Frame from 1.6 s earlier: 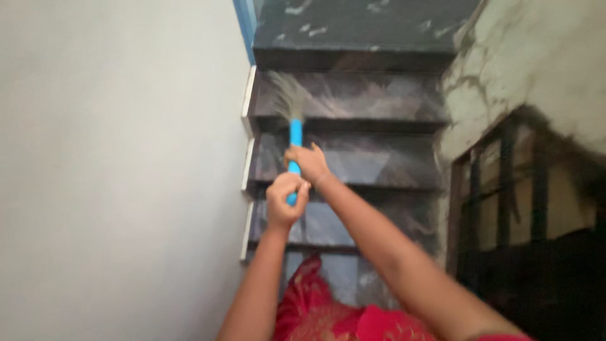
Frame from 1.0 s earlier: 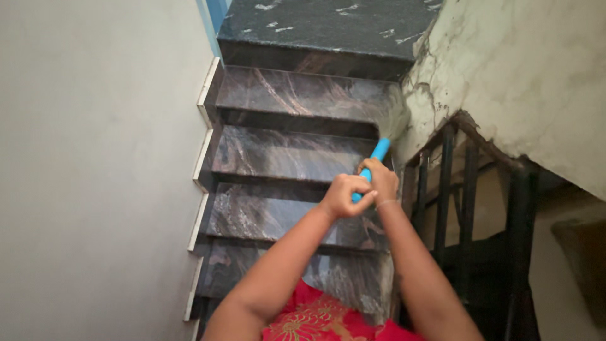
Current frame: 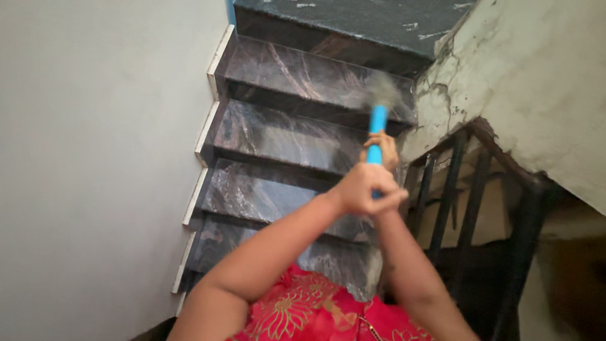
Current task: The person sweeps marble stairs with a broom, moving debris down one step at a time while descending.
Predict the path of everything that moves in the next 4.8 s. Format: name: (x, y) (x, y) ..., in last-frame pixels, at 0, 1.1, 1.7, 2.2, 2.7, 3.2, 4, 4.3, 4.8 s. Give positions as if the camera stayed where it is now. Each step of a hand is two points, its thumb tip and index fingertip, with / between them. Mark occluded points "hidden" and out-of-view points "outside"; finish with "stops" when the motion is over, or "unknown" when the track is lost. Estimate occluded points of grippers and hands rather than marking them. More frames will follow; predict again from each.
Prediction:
grass broom with blue handle: (379, 121) (258, 92) (358, 135) (268, 92) (352, 122) (422, 142) (387, 135) (424, 116) (386, 137)
left hand: (404, 199)/(391, 202) (305, 133)/(290, 152) (328, 158)/(316, 171) (293, 132)/(279, 146) (327, 152)/(317, 164) (357, 107)/(344, 142) (383, 196)/(374, 200) (412, 203)/(411, 192) (409, 204)/(402, 193)
right hand: (364, 147)/(369, 145) (256, 123)/(260, 125) (323, 164)/(326, 158) (255, 126)/(253, 125) (323, 153)/(321, 150) (368, 140)/(372, 138) (368, 158)/(368, 156) (400, 139)/(402, 136) (370, 160)/(375, 157)

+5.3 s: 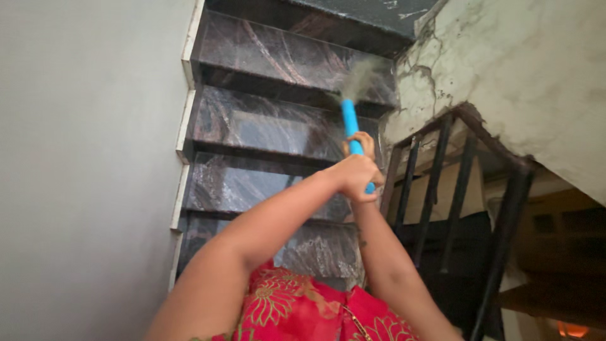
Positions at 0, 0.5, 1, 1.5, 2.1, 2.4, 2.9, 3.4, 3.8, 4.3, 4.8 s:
grass broom with blue handle: (349, 115) (236, 89) (303, 89) (288, 81) (320, 86) (370, 97) (392, 132) (335, 137) (234, 133) (271, 67) (251, 76)
left hand: (372, 197)/(368, 189) (310, 175)/(308, 164) (326, 176)/(319, 169) (321, 147)/(314, 150) (327, 156)/(320, 157) (364, 158)/(353, 164) (393, 158)/(382, 185) (328, 155)/(325, 181) (327, 147)/(322, 162) (397, 176)/(375, 170) (305, 133)/(295, 138)
right hand: (345, 143)/(353, 138) (259, 131)/(260, 120) (308, 128)/(303, 126) (289, 113)/(288, 108) (313, 120)/(309, 121) (356, 127)/(352, 127) (370, 151)/(372, 148) (318, 156)/(320, 151) (258, 151)/(258, 149) (297, 106)/(300, 104) (260, 110)/(256, 105)

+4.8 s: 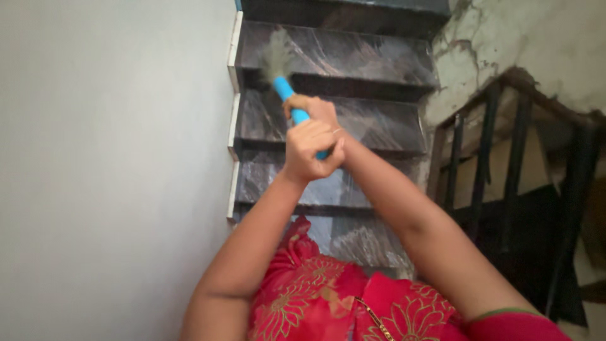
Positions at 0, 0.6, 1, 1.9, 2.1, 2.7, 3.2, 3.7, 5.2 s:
grass broom with blue handle: (283, 88) (329, 97) (369, 97) (390, 77) (426, 83) (405, 65) (388, 79) (431, 88) (436, 94)
left hand: (342, 141)/(332, 147) (343, 161)/(333, 167) (360, 167)/(344, 176) (396, 131)/(386, 139) (430, 139)/(421, 145) (472, 128)/(457, 137) (392, 128)/(383, 136) (442, 134)/(426, 143) (375, 125)/(375, 120)
right hand: (293, 118)/(290, 115) (327, 130)/(322, 130) (349, 124)/(345, 125) (373, 108)/(370, 109) (408, 111)/(404, 111) (394, 96)/(394, 95) (367, 115)/(366, 111) (406, 111)/(407, 112) (398, 129)/(396, 131)

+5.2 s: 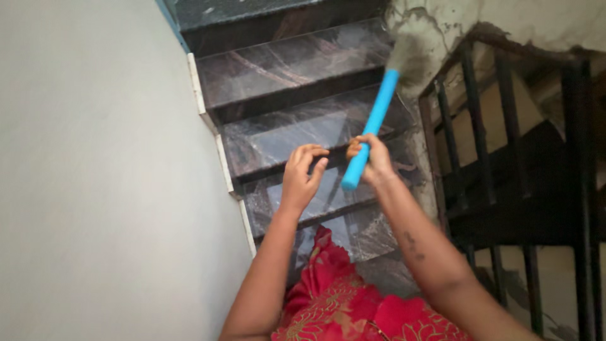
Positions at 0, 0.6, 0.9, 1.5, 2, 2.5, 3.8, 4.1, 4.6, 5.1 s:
grass broom with blue handle: (386, 90) (322, 91) (391, 78) (368, 83) (418, 98) (293, 110) (362, 103) (423, 79) (324, 119) (390, 88)
left hand: (324, 160)/(324, 154) (359, 167)/(354, 149) (355, 169)/(350, 152) (383, 147)/(371, 122) (431, 205)/(420, 149) (379, 179)/(372, 167) (387, 145)/(385, 137) (389, 151)/(388, 142) (359, 145)/(346, 134) (358, 152)/(350, 137)
right hand: (359, 139)/(358, 140) (380, 107)/(373, 112) (393, 101)/(391, 107) (409, 96)/(404, 100) (401, 134)/(396, 137) (321, 139)/(321, 144) (430, 115)/(428, 121) (435, 103)/(436, 108) (369, 139)/(368, 143) (398, 99)/(402, 103)

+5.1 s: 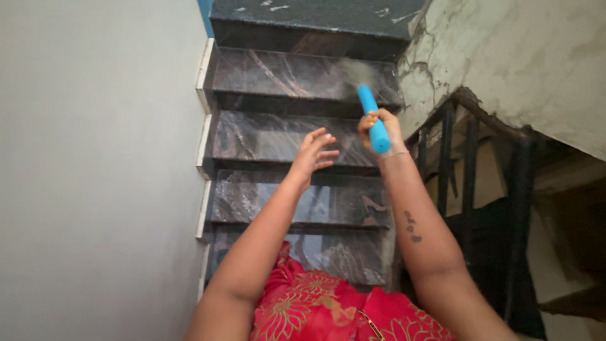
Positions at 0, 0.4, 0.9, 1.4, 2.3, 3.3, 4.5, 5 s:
grass broom with blue handle: (367, 99) (333, 103) (355, 81) (313, 98) (301, 99) (291, 90) (276, 83) (346, 99)
left hand: (326, 136)/(324, 130) (328, 144)/(326, 138) (357, 174)/(351, 124) (335, 159)/(333, 165) (330, 153)/(321, 164) (335, 148)/(325, 158) (338, 146)/(326, 125) (354, 168)/(350, 139)
right hand: (371, 110)/(374, 115) (332, 131)/(333, 129) (350, 105)/(350, 107) (313, 129)/(316, 128) (306, 134)/(307, 133) (305, 127)/(306, 125) (326, 134)/(314, 116) (344, 126)/(342, 128)

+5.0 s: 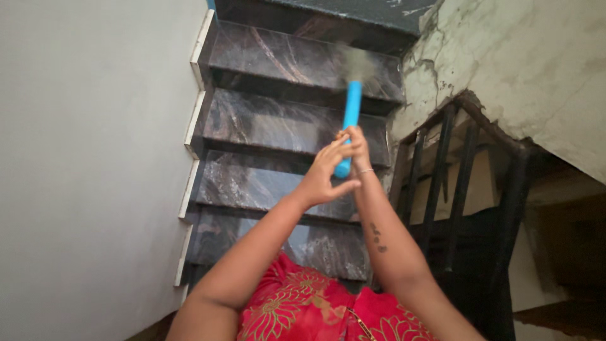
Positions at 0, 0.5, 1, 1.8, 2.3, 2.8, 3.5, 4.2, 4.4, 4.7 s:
grass broom with blue handle: (353, 99) (272, 101) (291, 106) (285, 117) (355, 121) (274, 117) (326, 98) (225, 85) (237, 92) (278, 95)
left hand: (357, 184)/(356, 151) (344, 182)/(351, 179) (297, 158)/(302, 153) (305, 160)/(304, 150) (305, 158)/(307, 149) (299, 152)/(287, 141) (338, 197)/(350, 190) (219, 122)/(224, 117) (242, 134)/(246, 130) (288, 144)/(295, 140)
right hand: (348, 128)/(346, 130) (299, 143)/(293, 139) (307, 138)/(301, 141) (323, 155)/(317, 157) (324, 150)/(334, 146) (296, 154)/(288, 158) (316, 143)/(318, 139) (207, 127)/(212, 112) (229, 127)/(230, 123) (265, 133)/(271, 122)

